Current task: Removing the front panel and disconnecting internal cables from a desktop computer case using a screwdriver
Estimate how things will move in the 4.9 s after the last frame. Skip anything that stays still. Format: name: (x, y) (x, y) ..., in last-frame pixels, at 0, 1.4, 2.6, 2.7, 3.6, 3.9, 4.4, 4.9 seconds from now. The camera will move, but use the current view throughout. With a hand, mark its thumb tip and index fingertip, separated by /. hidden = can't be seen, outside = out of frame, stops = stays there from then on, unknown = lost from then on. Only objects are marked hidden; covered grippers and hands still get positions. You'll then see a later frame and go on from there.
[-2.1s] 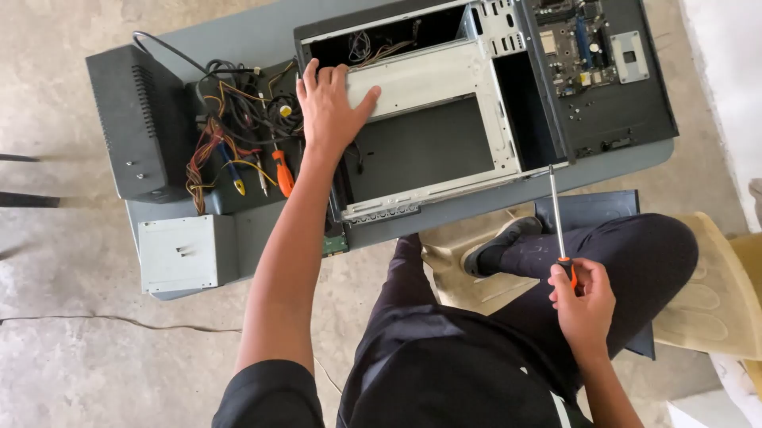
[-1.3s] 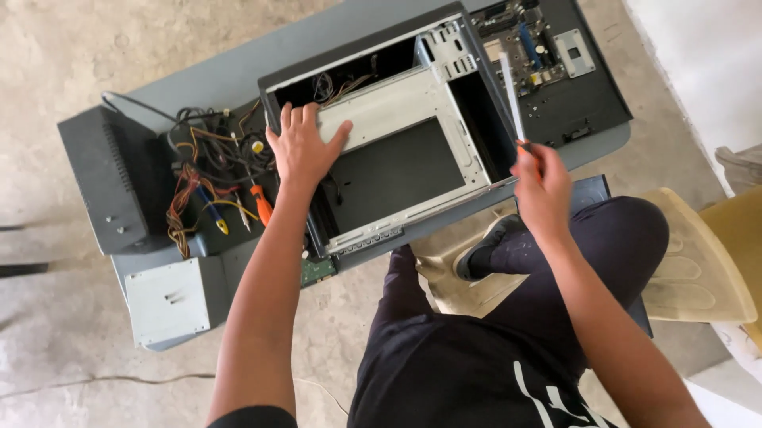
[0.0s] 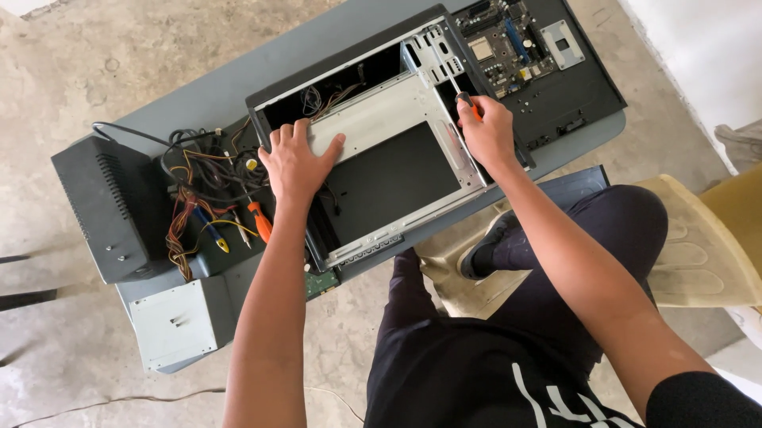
right hand: (458, 104)/(460, 107) (479, 99)/(484, 119) (473, 103)/(479, 98) (473, 103)/(478, 100) (471, 102)/(485, 114) (472, 101)/(479, 111) (472, 95)/(465, 107) (472, 103)/(473, 123)

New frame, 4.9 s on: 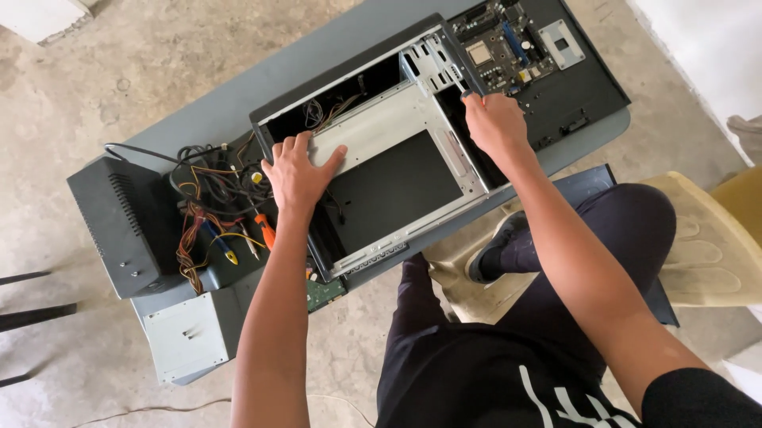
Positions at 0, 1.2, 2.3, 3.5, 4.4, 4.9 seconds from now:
right hand: (471, 108)/(473, 128) (474, 115)/(477, 128) (475, 95)/(460, 109) (460, 111)/(456, 122) (466, 111)/(461, 122) (467, 108)/(463, 120)

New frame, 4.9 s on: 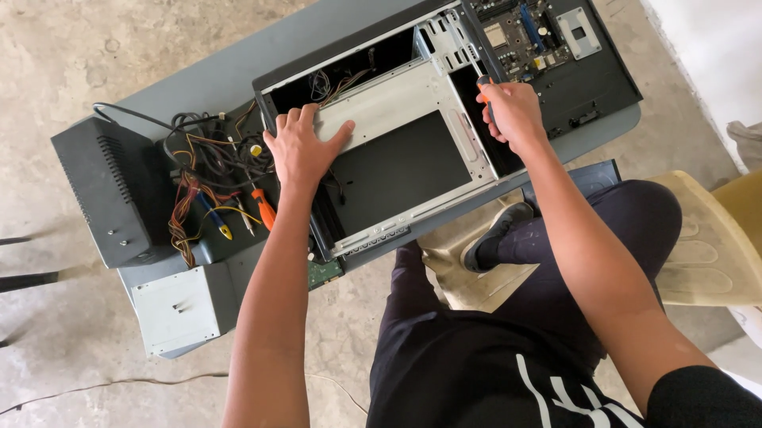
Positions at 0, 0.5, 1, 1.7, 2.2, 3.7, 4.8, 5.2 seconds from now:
left hand: (350, 124)/(318, 111) (350, 123)/(318, 111) (349, 122)/(317, 112) (350, 122)/(318, 111) (349, 121)/(319, 112) (471, 37)/(447, 41) stops
right hand: (485, 90)/(479, 102) (483, 91)/(479, 102) (482, 88)/(478, 103) (483, 89)/(478, 105) (482, 87)/(478, 103) (484, 92)/(478, 111) (489, 82)/(483, 101) (483, 87)/(494, 96)

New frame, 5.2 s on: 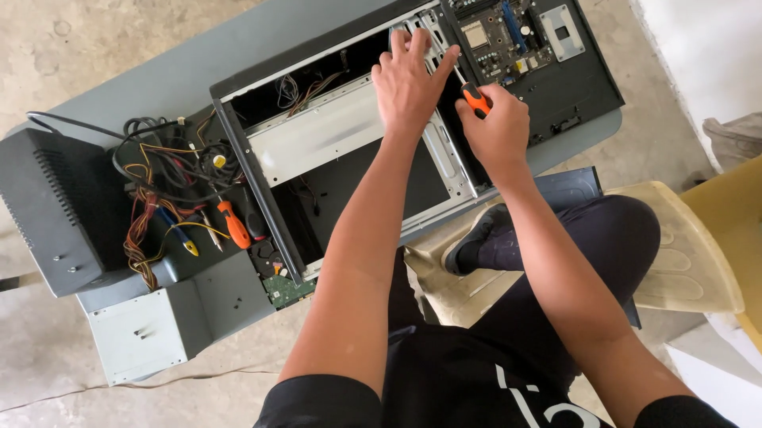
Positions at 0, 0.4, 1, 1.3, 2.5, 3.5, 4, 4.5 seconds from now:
left hand: (454, 48)/(425, 51) (463, 54)/(432, 60) (455, 70)/(443, 41) (454, 63)/(457, 57) (445, 63)/(450, 63) (445, 63)/(449, 64) (449, 59)/(447, 61) (453, 61)/(446, 62)
right hand: (462, 101)/(473, 109) (466, 103)/(479, 88) (479, 98)/(496, 86) (495, 97)/(488, 115) (458, 130)/(485, 103) (510, 107)/(495, 112) (506, 109)/(486, 128) (484, 115)/(471, 114)

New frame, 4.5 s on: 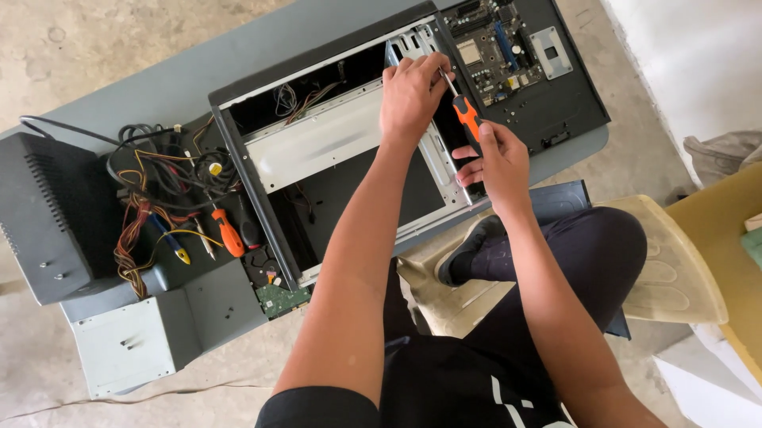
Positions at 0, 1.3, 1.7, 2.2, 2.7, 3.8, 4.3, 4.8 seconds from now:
long screwdriver with orange and black handle: (462, 107) (480, 133) (502, 163) (424, 177) (388, 158) (374, 157) (380, 159) (314, 209)
left hand: (451, 74)/(443, 75) (422, 71)/(421, 55) (434, 62)/(424, 96) (327, 106)/(316, 128) (360, 102)/(337, 130) (351, 99)/(333, 136) (351, 103)/(333, 136) (239, 131)/(236, 151)
right hand: (481, 126)/(468, 125) (506, 156)/(498, 147) (539, 192)/(520, 181) (426, 198)/(440, 185) (385, 174)/(391, 170) (387, 160)/(369, 173) (377, 180)/(393, 170) (319, 219)/(334, 240)

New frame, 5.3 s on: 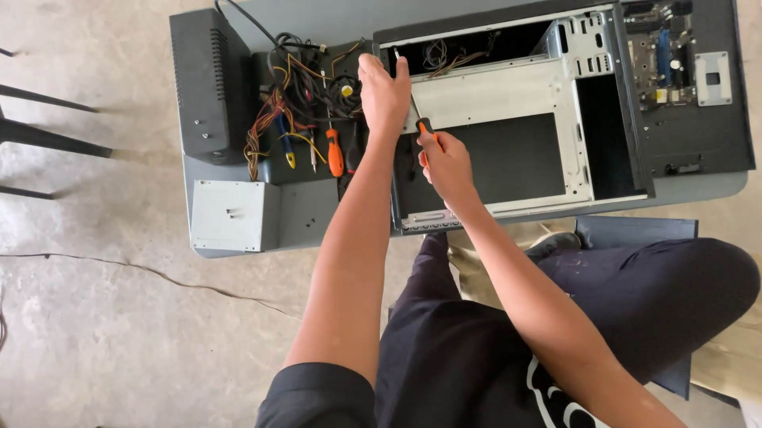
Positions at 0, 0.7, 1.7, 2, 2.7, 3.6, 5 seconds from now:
left hand: (399, 57)/(384, 72) (401, 58)/(386, 73) (402, 58)/(387, 71) (402, 57)/(388, 72) (416, 59)/(388, 72) (403, 56)/(387, 71) (411, 57)/(386, 62)
right hand: (423, 136)/(426, 155) (429, 130)/(413, 145) (442, 127)/(418, 142) (412, 159)/(424, 159) (409, 153)/(443, 159) (420, 150)/(415, 163) (426, 139)/(407, 160)

